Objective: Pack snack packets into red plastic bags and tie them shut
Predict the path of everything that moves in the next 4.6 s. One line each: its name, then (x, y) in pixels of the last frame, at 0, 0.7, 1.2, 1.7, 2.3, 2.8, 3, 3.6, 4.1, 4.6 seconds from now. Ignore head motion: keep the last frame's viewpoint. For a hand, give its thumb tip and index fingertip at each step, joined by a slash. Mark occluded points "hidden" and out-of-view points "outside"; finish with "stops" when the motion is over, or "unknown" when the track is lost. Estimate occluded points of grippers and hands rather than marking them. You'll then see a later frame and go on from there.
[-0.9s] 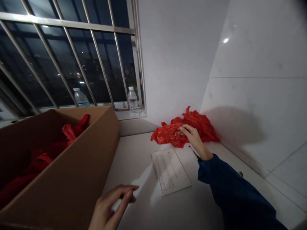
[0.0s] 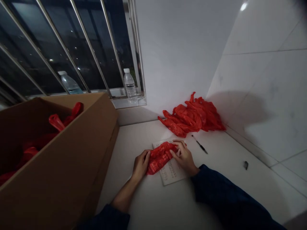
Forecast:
red plastic bag with snacks: (160, 157) (162, 157) (160, 166) (162, 159) (166, 163) (165, 153) (169, 154) (175, 154) (162, 158) (168, 177)
left hand: (150, 152)/(153, 152) (155, 154)/(156, 150) (158, 155)/(158, 159) (147, 148)/(147, 151) (159, 153)/(159, 154) (136, 143)/(135, 143) (153, 153)/(154, 143) (171, 170)/(173, 167) (160, 171)/(163, 171) (160, 179)/(162, 162)
right hand: (172, 150)/(172, 144) (171, 152)/(170, 143) (166, 157)/(165, 154) (181, 153)/(183, 156) (174, 152)/(173, 154) (191, 141)/(191, 144) (190, 143)/(190, 146) (184, 155)/(182, 154) (169, 168)/(171, 170) (186, 178)/(179, 158)

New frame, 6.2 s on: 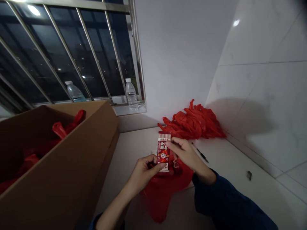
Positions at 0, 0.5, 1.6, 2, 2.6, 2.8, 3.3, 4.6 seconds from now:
red and white snack packets: (164, 153) (167, 150) (165, 149) (165, 149) (162, 149) (167, 152) (168, 151) (170, 153)
left hand: (165, 165)/(162, 168) (166, 168)/(163, 171) (168, 166)/(168, 169) (167, 166)/(169, 165) (162, 163)/(163, 170) (164, 162)/(171, 171) (169, 166)/(169, 172) (171, 169)/(172, 170)
right hand: (166, 144)/(170, 150) (167, 145)/(169, 150) (165, 147)/(167, 153) (162, 154)/(164, 157) (171, 144)/(163, 145) (169, 146)/(172, 149) (170, 143)/(171, 149) (177, 137)/(181, 148)

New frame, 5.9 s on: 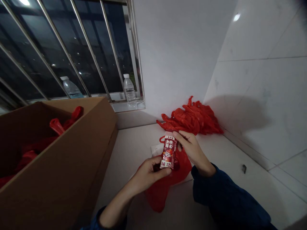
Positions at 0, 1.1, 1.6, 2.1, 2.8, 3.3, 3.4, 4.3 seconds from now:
red and white snack packets: (169, 151) (169, 153) (168, 149) (165, 145) (162, 149) (166, 151) (165, 150) (167, 149)
left hand: (172, 171)/(175, 168) (174, 176)/(176, 170) (170, 166)/(170, 163) (167, 161)/(170, 157) (160, 155)/(161, 160) (163, 156)/(162, 165) (162, 155)/(164, 161) (162, 157)/(164, 157)
right hand: (173, 133)/(178, 143) (174, 133)/(179, 143) (175, 132)/(176, 143) (167, 146)/(166, 144) (161, 150)/(159, 148) (168, 138)/(164, 138) (168, 138)/(162, 136) (165, 148)/(164, 149)

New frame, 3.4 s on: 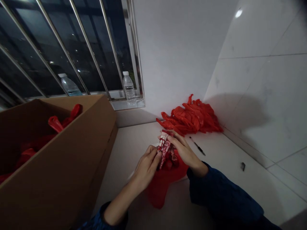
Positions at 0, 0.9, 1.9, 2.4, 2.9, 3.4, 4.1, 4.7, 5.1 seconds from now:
red plastic bag with snacks: (164, 179) (164, 179) (161, 166) (163, 163) (168, 162) (164, 166) (160, 170) (156, 156) (162, 166)
red and white snack packets: (164, 148) (167, 147) (162, 164) hidden hidden hidden hidden hidden hidden
left hand: (161, 153)/(164, 159) (161, 155)/(163, 155) (136, 166)/(141, 151) (139, 136)/(139, 129) (163, 141)/(158, 128) (164, 144)/(164, 153) (155, 139)/(162, 138) (140, 132)/(142, 131) (172, 167)/(159, 132)
right hand: (168, 136)/(162, 134) (164, 146)/(163, 146) (173, 141)/(170, 134) (177, 127)/(175, 122) (166, 132)/(167, 144) (163, 138)/(164, 144) (165, 143)/(163, 144) (177, 156)/(184, 158) (163, 144)/(168, 147)

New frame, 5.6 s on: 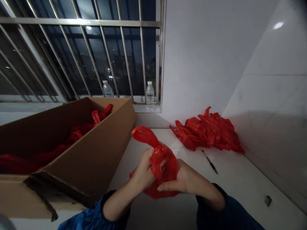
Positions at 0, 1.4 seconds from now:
red plastic bag with snacks: (161, 169) (170, 160)
left hand: (169, 155)/(167, 159) (170, 164)/(171, 153)

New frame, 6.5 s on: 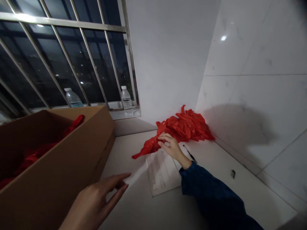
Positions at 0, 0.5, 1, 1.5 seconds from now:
red plastic bag: (151, 146) (149, 162) (149, 168) (152, 168)
right hand: (160, 143)/(158, 141) (156, 167)/(156, 163) (167, 161)/(165, 162) (154, 167)/(155, 168)

